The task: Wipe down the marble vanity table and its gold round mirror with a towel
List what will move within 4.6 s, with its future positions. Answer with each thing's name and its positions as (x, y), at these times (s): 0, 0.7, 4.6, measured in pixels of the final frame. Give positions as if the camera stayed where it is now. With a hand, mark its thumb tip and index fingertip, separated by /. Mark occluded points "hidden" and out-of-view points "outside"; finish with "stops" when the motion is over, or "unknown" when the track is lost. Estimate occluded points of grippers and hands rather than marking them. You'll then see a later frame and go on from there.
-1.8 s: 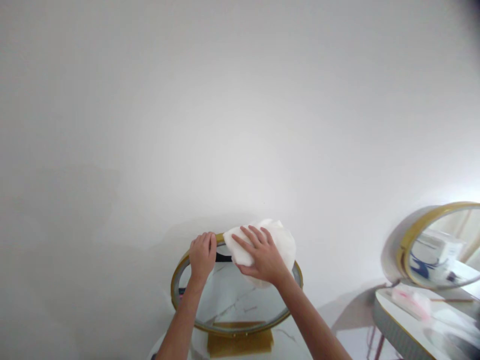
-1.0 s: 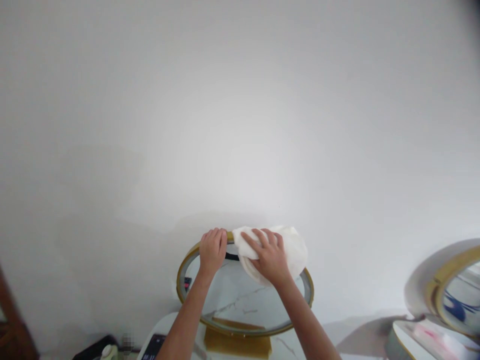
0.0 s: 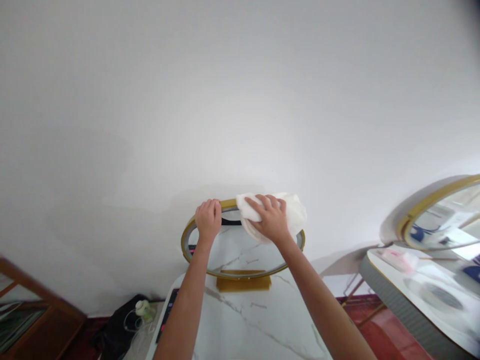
white towel: (275, 214) (263, 211) (224, 259)
right hand: (249, 216)/(247, 199) (236, 219)/(231, 201) (206, 264)/(193, 254)

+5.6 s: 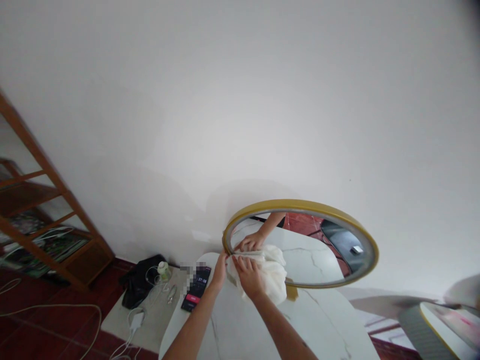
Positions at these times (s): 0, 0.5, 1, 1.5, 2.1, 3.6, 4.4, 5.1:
white towel: (262, 279) (266, 282) (265, 287) (281, 299) (282, 295) (288, 299) (285, 299) (342, 336)
left hand: (227, 253)/(230, 249) (222, 255)/(228, 249) (223, 256)/(227, 249) (221, 259)/(226, 252) (245, 269)/(252, 268) unknown
right hand: (242, 268)/(232, 256) (245, 271)/(236, 258) (245, 271)/(235, 259) (258, 285)/(248, 270) (261, 285)/(254, 272) (267, 284)/(261, 272) (262, 281)/(257, 272) (337, 315)/(339, 295)

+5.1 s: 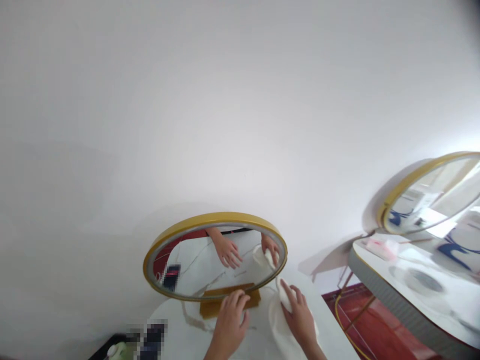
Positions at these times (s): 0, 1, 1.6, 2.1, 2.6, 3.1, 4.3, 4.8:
white towel: (291, 322) (285, 267) (285, 268) (287, 258) (287, 262) (284, 289) (296, 274) (287, 296)
left hand: (245, 309)/(249, 296) (261, 241)/(269, 223) (260, 239)/(267, 223) (261, 239)/(266, 223) (261, 239)/(265, 224) (263, 238)/(267, 223) (259, 299)/(260, 295) (251, 291)/(252, 290)
right hand: (286, 301)/(283, 280) (281, 260)/(280, 243) (284, 259)/(286, 240) (277, 255)/(279, 238) (284, 260)/(283, 243) (286, 277)/(285, 259) (287, 272)/(285, 253) (285, 290)/(282, 269)

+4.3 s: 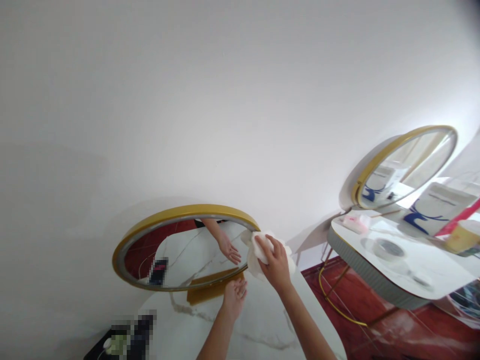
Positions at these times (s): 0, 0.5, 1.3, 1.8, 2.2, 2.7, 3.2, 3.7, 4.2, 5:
white towel: (269, 257) (263, 277) (259, 281) (265, 301) (257, 298) (244, 312) (254, 308) (248, 321) outside outside
left hand: (240, 282)/(241, 278) (233, 276)/(233, 274) (232, 275)/(234, 272) (228, 278)/(230, 274) (210, 285)/(212, 281) (199, 290)/(202, 285) (194, 293)/(199, 287) (190, 325)/(191, 309) outside/(182, 347) outside/(178, 349)
right hand: (262, 255)/(258, 239) (262, 272)/(258, 253) (260, 275)/(258, 256) (256, 288)/(248, 267) (252, 281)/(249, 264) (232, 296)/(228, 277) (246, 286)/(248, 270) (227, 311)/(229, 292) outside/(197, 359) outside

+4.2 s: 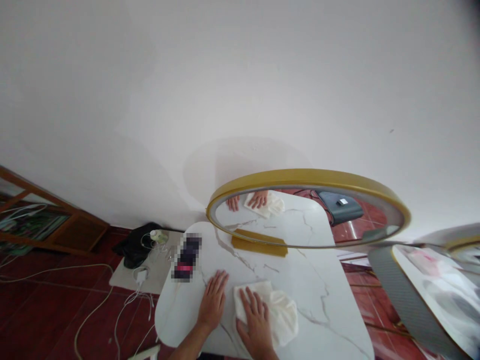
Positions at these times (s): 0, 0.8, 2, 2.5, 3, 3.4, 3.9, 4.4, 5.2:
white towel: (266, 313) (256, 319) (260, 323) (261, 298) (261, 292) (259, 321) (258, 282) (258, 316) (273, 287)
right hand: (241, 317)/(242, 292) (235, 330)/(233, 305) (238, 313)/(239, 291) (242, 296)/(242, 276) (242, 288)/(242, 270) (240, 322)/(238, 301) (240, 278)/(240, 263) (238, 312)/(237, 291) (255, 280)/(254, 265)

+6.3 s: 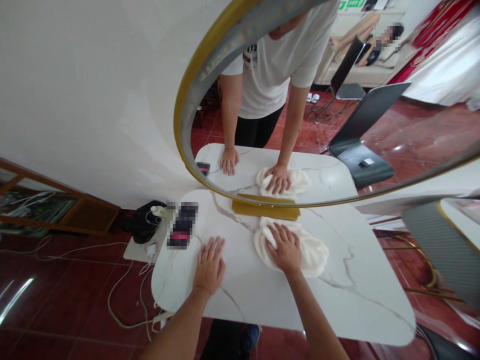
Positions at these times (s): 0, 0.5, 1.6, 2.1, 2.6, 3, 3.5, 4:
white towel: (291, 249) (293, 287) (328, 300) (348, 279) (338, 228) (343, 240) (353, 292) (353, 236)
left hand: (219, 260)/(225, 240) (219, 259)/(225, 241) (274, 264)/(284, 251) (299, 256)/(308, 242) stops
right hand: (270, 240)/(269, 226) (269, 281)/(266, 261) (299, 296)/(298, 270) (320, 272)/(319, 249) (315, 220)/(315, 207) (317, 236)/(316, 219) (323, 290)/(321, 264) (328, 231)/(327, 216)

